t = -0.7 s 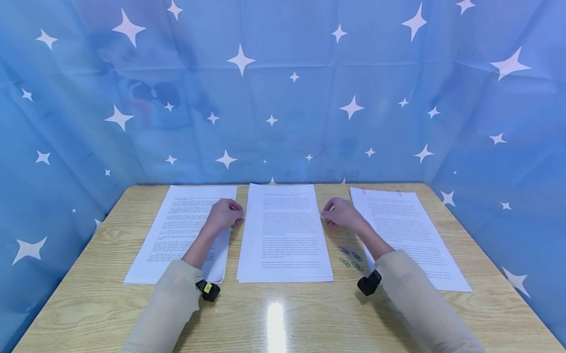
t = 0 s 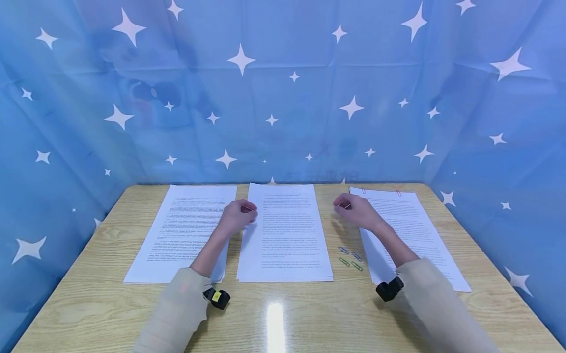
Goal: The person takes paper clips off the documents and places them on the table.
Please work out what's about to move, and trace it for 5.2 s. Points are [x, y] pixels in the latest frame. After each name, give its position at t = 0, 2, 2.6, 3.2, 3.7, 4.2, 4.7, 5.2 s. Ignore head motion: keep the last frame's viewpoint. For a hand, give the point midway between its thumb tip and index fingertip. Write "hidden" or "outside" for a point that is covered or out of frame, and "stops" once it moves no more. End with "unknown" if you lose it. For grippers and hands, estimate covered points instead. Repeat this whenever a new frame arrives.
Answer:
white printed document stack: [409, 236] [409, 236] [409, 236] [408, 240] [407, 239] [409, 233] [409, 232] [403, 226]
pink paper clip: [399, 192] [399, 192] [399, 192] [399, 192] [398, 189] [407, 167] [404, 166] [404, 157]
pink paper clip: [363, 191] [363, 191] [363, 191] [363, 191] [361, 196] [361, 180] [361, 176] [359, 162]
left hand: [262, 212] [349, 235] [365, 235] [369, 233] [373, 234] [369, 228] [378, 230] [369, 220]
right hand: [342, 207] [437, 229] [437, 232] [437, 234] [441, 215] [450, 203] [451, 201] [445, 200]

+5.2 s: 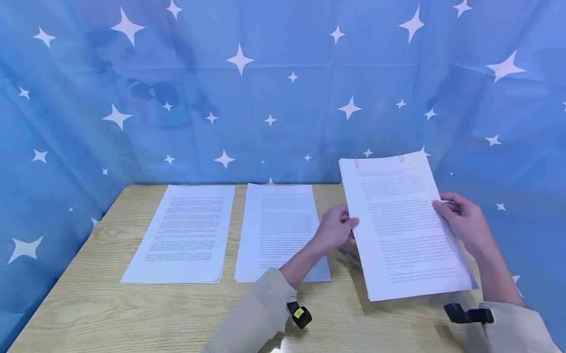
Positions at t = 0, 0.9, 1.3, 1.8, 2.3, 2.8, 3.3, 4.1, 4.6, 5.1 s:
white printed document stack: [400, 226] [358, 226] [345, 228] [325, 227] [303, 229] [293, 230] stops
pink paper clip: [402, 158] [377, 162] [368, 162] [351, 160] [331, 161] [326, 164] [327, 166] [332, 170] [334, 175] [336, 176]
pink paper clip: [356, 163] [330, 158] [319, 158] [300, 159] [277, 160] [266, 163] [266, 164] [270, 166] [274, 170] [274, 171]
left hand: [366, 220] [321, 220] [307, 221] [298, 217] [271, 225] [263, 223] stops
right hand: [442, 201] [405, 216] [394, 214] [373, 213] [351, 215] [343, 213] [348, 193] [351, 171] [344, 174] [347, 174]

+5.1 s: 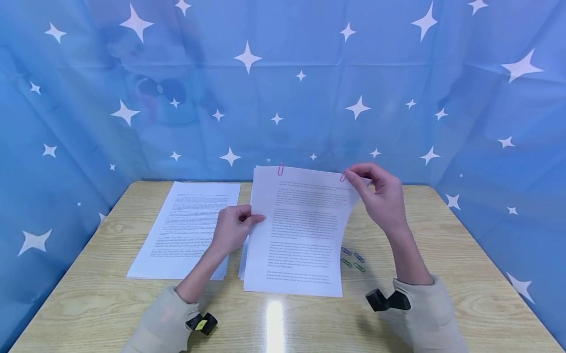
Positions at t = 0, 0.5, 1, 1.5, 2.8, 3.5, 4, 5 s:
pink paper clip: [343, 176] [358, 172] [370, 176] [373, 193] [356, 248] hidden hidden [348, 275]
pink paper clip: [280, 170] [279, 167] [274, 165] [273, 164] stops
right hand: [354, 175] [369, 169] [382, 174] [384, 192] [360, 244] [354, 272] [352, 274] [362, 230]

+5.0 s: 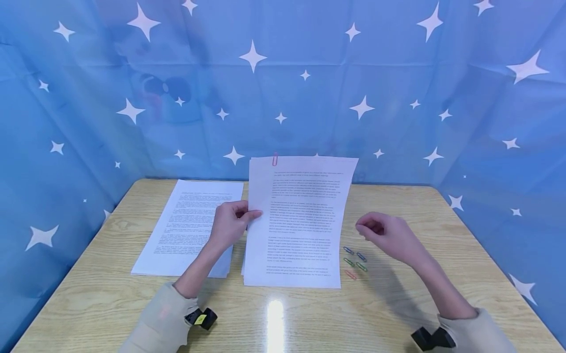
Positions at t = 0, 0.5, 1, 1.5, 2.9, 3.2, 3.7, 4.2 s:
pink paper clip: [275, 160] [275, 161] [276, 162] [279, 164] [284, 169] [284, 170] [286, 173] [288, 173]
right hand: [365, 229] [366, 206] [358, 193] [348, 180] [299, 164] stops

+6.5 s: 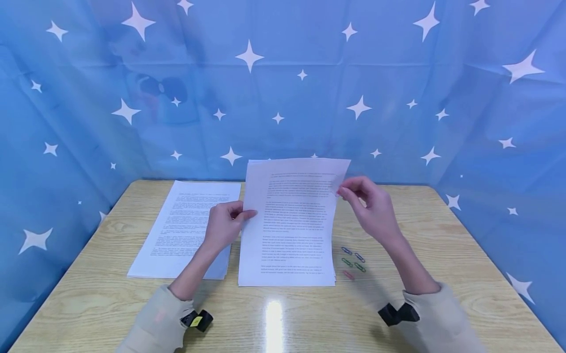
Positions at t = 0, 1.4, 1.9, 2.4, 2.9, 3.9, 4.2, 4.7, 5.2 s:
pink paper clip: [339, 194] [356, 231] [358, 248] [362, 264] [362, 268] [362, 278] stops
right hand: [349, 190] [360, 227] [361, 243] [367, 260] [367, 273] [368, 261] [371, 246] [370, 227] [356, 210]

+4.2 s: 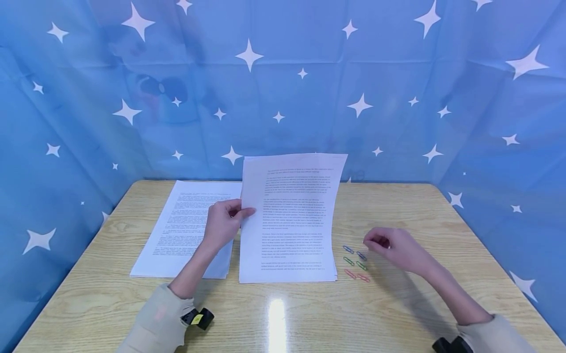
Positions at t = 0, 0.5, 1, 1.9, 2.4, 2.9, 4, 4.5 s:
white printed document stack: [287, 218] [288, 218] [289, 218] [292, 216] [303, 210] [326, 205] [388, 210] [402, 218]
left hand: [260, 211] [261, 210] [261, 210] [262, 211] [270, 213] [290, 211] [352, 210] [367, 219]
right hand: [373, 245] [371, 226] [357, 209] [344, 212] [355, 202] [377, 194] [437, 191] [447, 196]

